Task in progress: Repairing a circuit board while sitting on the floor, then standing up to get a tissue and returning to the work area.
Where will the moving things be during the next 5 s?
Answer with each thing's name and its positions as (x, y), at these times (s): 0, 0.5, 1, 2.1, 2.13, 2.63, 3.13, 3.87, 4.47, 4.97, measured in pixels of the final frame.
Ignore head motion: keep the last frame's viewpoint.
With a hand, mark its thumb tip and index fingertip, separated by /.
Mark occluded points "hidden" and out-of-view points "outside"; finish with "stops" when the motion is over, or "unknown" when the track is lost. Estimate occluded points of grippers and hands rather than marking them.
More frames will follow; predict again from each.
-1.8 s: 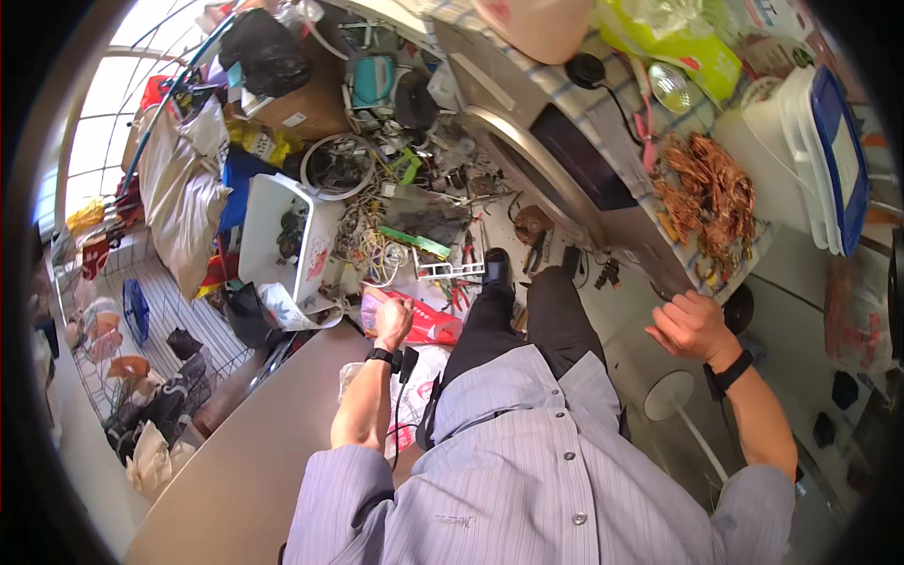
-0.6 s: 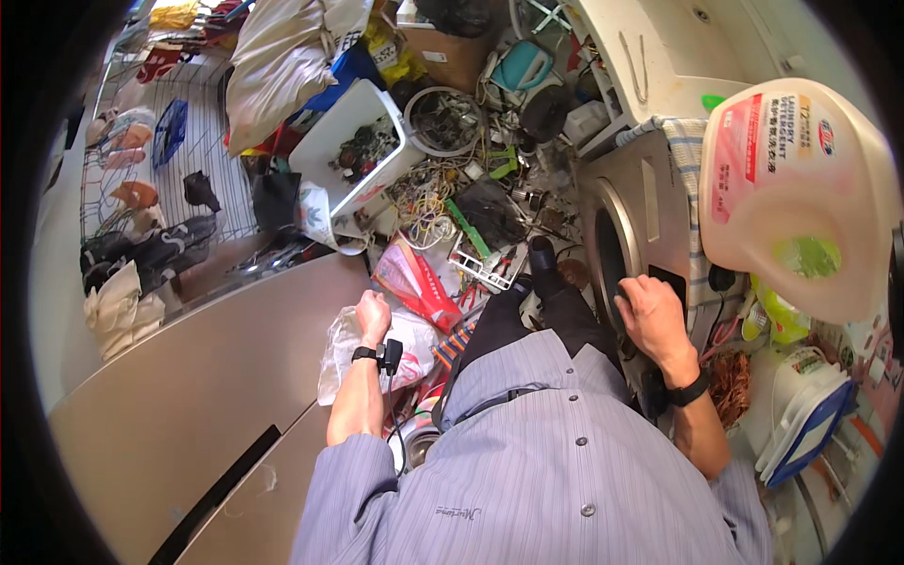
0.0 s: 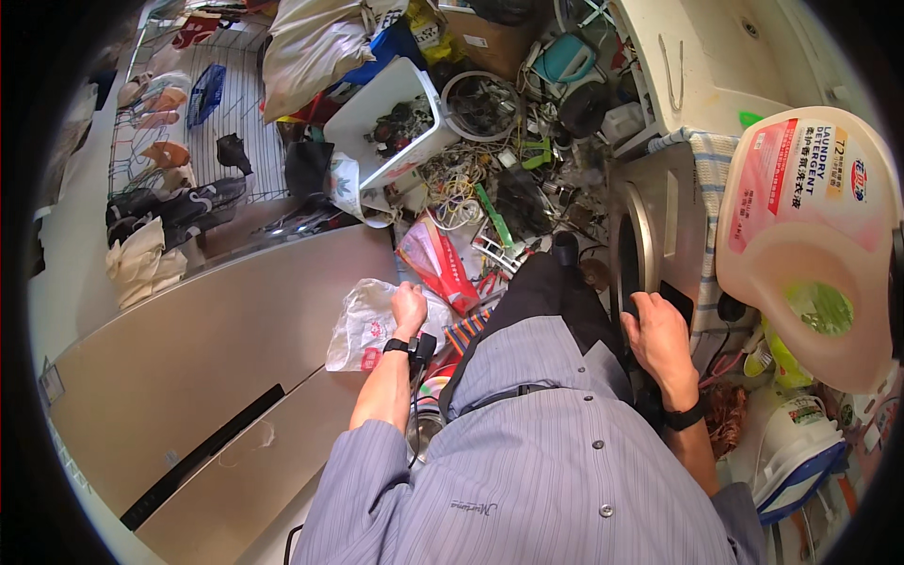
long green circuit board: (493, 215) (493, 215) (493, 215) (493, 215) (493, 215) (494, 211) (492, 228) (485, 256) (466, 260) (463, 250)
translucent LCD glass panel: (521, 202) (521, 202) (521, 202) (521, 202) (521, 202) (521, 202) (521, 212) (509, 233) (498, 235) (491, 222)
left hand: (418, 286)/(415, 288) (393, 298)/(391, 302) (389, 252)/(386, 256) (489, 223)/(484, 227) (489, 221)/(484, 225) (488, 216)/(483, 215) (495, 212)/(486, 214) (493, 211)/(488, 213) (462, 217)/(463, 215) (459, 208)/(455, 207)
right hand: (628, 316)/(640, 308) (631, 318)/(640, 307) (628, 311)/(639, 296) (534, 223)/(537, 215) (536, 222)/(539, 214) (540, 230)/(544, 222) (535, 244)/(540, 241) (527, 244)/(533, 241) (526, 237)/(534, 230) (518, 226)/(525, 221)

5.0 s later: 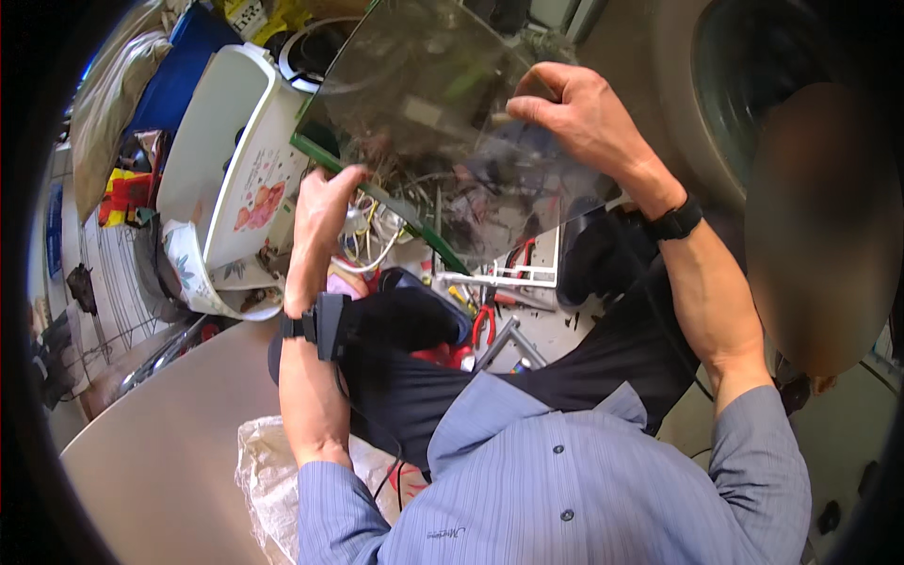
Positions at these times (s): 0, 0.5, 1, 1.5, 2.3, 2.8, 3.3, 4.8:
long green circuit board: (384, 198) (308, 214) (243, 244) (325, 120) (316, 134) (352, 161) (314, 129) (226, 262)
translucent LCD glass panel: (445, 127) (451, 121) (418, 143) (464, 104) (458, 125) (464, 112) (452, 118) (416, 147)
crumpled white tissue: hidden hidden hidden (322, 191) (339, 189) (351, 187) (357, 161) hidden
left hand: (357, 171)/(353, 183) (356, 166)/(359, 164) (337, 176)/(342, 171) (297, 179)/(301, 151) (400, 163)/(393, 153) (339, 173)/(346, 176) (411, 162)/(404, 159) (314, 159)/(322, 163)
right hand: (522, 104)/(528, 100) (567, 87)/(592, 98) (540, 97)/(552, 111) (561, 75)/(582, 91) (555, 94)/(565, 107) (569, 89)/(583, 98) (558, 91)/(573, 101) (535, 107)/(538, 116)

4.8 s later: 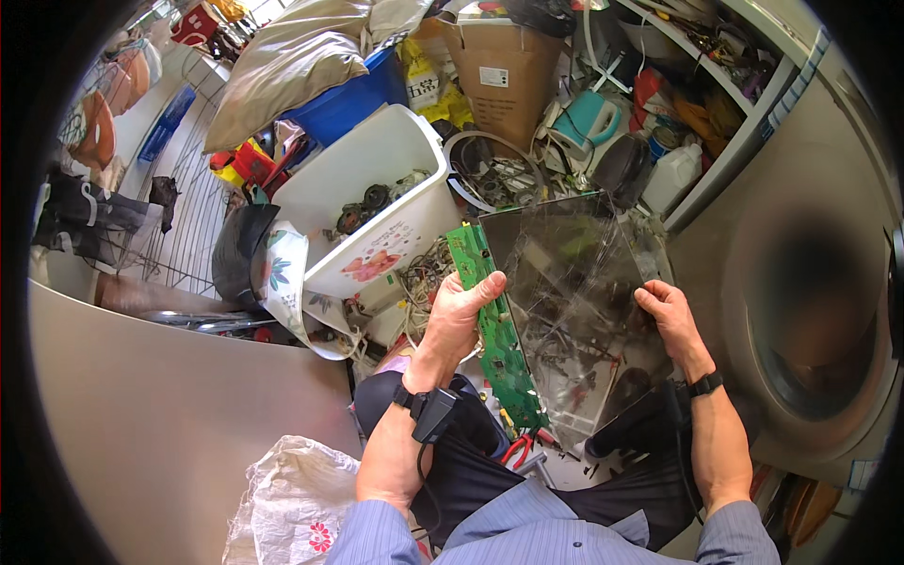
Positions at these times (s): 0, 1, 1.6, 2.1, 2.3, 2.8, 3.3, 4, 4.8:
long green circuit board: (497, 332) (584, 356) (589, 372) (595, 377) (604, 385) (605, 368) (589, 352) (543, 361) (619, 323)
translucent LCD glass panel: (576, 304) (613, 292) (624, 302) (623, 307) (616, 313) (620, 336) (603, 326) (589, 354) (566, 281)
crumpled white tissue: hidden hidden (556, 325) (558, 334) (561, 347) hidden hidden hidden hidden
left hand: (498, 275)/(496, 279) (563, 354)/(573, 341) (575, 362)/(583, 346) (572, 374)/(585, 355) (583, 381)/(590, 369) (583, 377)/(582, 376) (574, 362)/(571, 362) (570, 336)/(564, 334) (591, 352)/(586, 342)
right hand: (637, 292)/(636, 298) (629, 295)/(620, 314) (643, 326)/(636, 339) (641, 325)/(646, 344) (639, 334)/(650, 342) (648, 320)/(647, 329) (649, 313)/(636, 323) (618, 330)/(606, 334) (598, 321)/(597, 320)

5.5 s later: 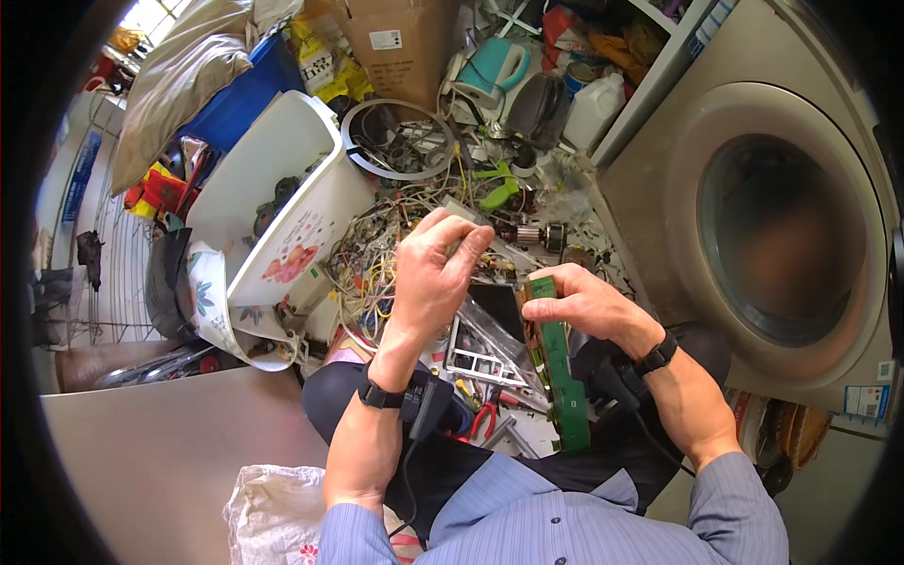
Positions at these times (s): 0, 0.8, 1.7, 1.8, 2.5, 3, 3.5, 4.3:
long green circuit board: (558, 364) (574, 363) (593, 407) (596, 411) (575, 372) (574, 375) (574, 367) (567, 446)
translucent LCD glass panel: (490, 325) (505, 344) (503, 356) (506, 360) (502, 353) (505, 354) (502, 361) hidden
dark glass shard: hidden hidden hidden hidden (517, 276) (533, 265) (551, 232) (203, 525)
left hand: (491, 235)/(482, 242) (512, 294)/(500, 310) (509, 284)/(508, 291) (503, 277)/(505, 288) (488, 244)/(502, 287) (514, 301)/(514, 303) (514, 301)/(517, 299) (413, 319)/(409, 275)
right hand: (525, 308)/(533, 314) (532, 307)/(526, 299) (517, 335)/(526, 297) (517, 332)/(527, 300) (540, 288)/(551, 292) (552, 274)/(555, 274) (565, 244)/(560, 248) (201, 546)/(190, 539)

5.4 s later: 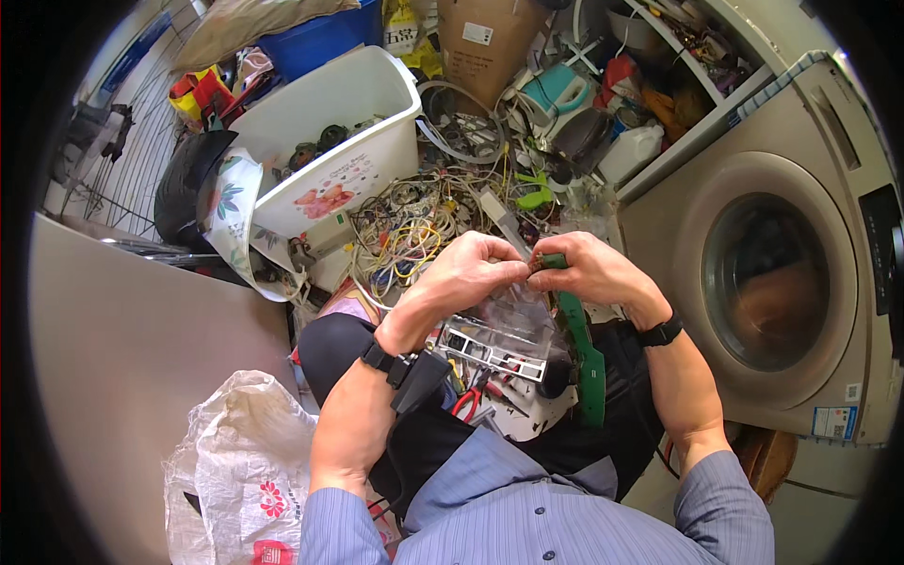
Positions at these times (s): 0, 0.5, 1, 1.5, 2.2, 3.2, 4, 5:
long green circuit board: (581, 343) (589, 328) (575, 331) (602, 389) (599, 396) (596, 328) (599, 328) (604, 332)
translucent LCD glass panel: (508, 322) (527, 305) (511, 313) (502, 323) (497, 318) (526, 301) (530, 306) (521, 302)
left hand: (524, 272)/(518, 280) (538, 264)/(535, 275) (523, 263)/(523, 270) (524, 264)/(528, 269) (515, 220)/(520, 258) (523, 263)/(524, 263) (536, 264)/(525, 272) (517, 258)/(512, 271)
right hand: (536, 284)/(535, 261) (552, 276)/(549, 274) (564, 259)/(565, 248) (520, 310)/(532, 271) (516, 305)/(528, 277) (557, 269)/(551, 240) (542, 270)/(546, 261) (567, 293)/(565, 278)

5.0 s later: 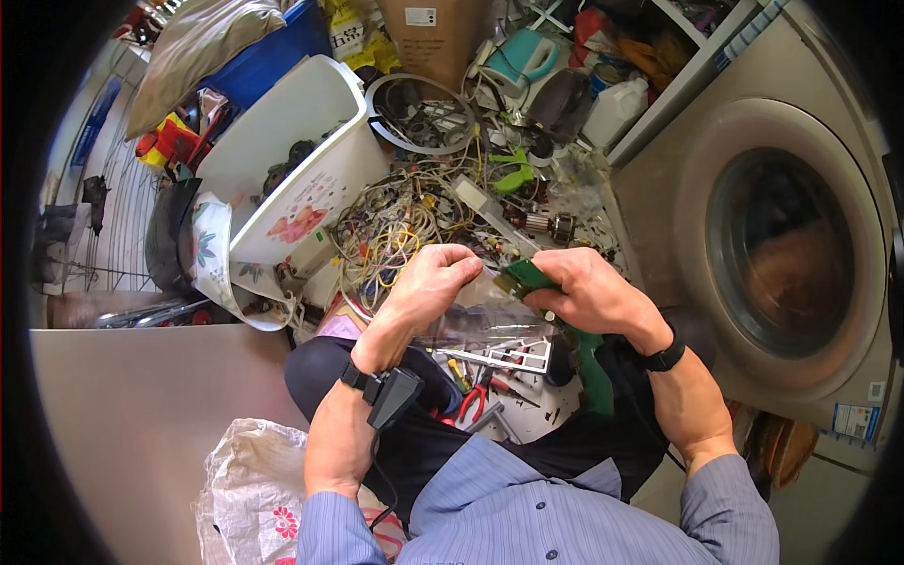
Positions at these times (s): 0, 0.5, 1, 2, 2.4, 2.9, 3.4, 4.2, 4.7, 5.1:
long green circuit board: (582, 343) (580, 329) (568, 279) (586, 239) (627, 228) (581, 237) (557, 246) (571, 244) (572, 239) (569, 234)
translucent LCD glass panel: (487, 316) (484, 309) (472, 301) (439, 275) (442, 278) (438, 261) (452, 264) (454, 277) (453, 276) (482, 255)
left hand: (481, 265)/(479, 279) (474, 257)/(471, 273) (451, 246)/(451, 261) (391, 229)/(398, 239) (381, 221)/(389, 233) (384, 213)/(398, 227) (388, 216)/(402, 227) (388, 217)/(401, 229) (390, 218)/(403, 229) (449, 246)/(435, 248)
right hand: (535, 303)/(532, 285) (546, 308)/(537, 287) (550, 277)/(547, 259) (560, 248)/(559, 238) (610, 221)/(608, 215) (567, 241)/(551, 228) (535, 224)/(537, 218) (548, 235)/(554, 221) (551, 235)/(556, 223) (543, 235)/(551, 228)

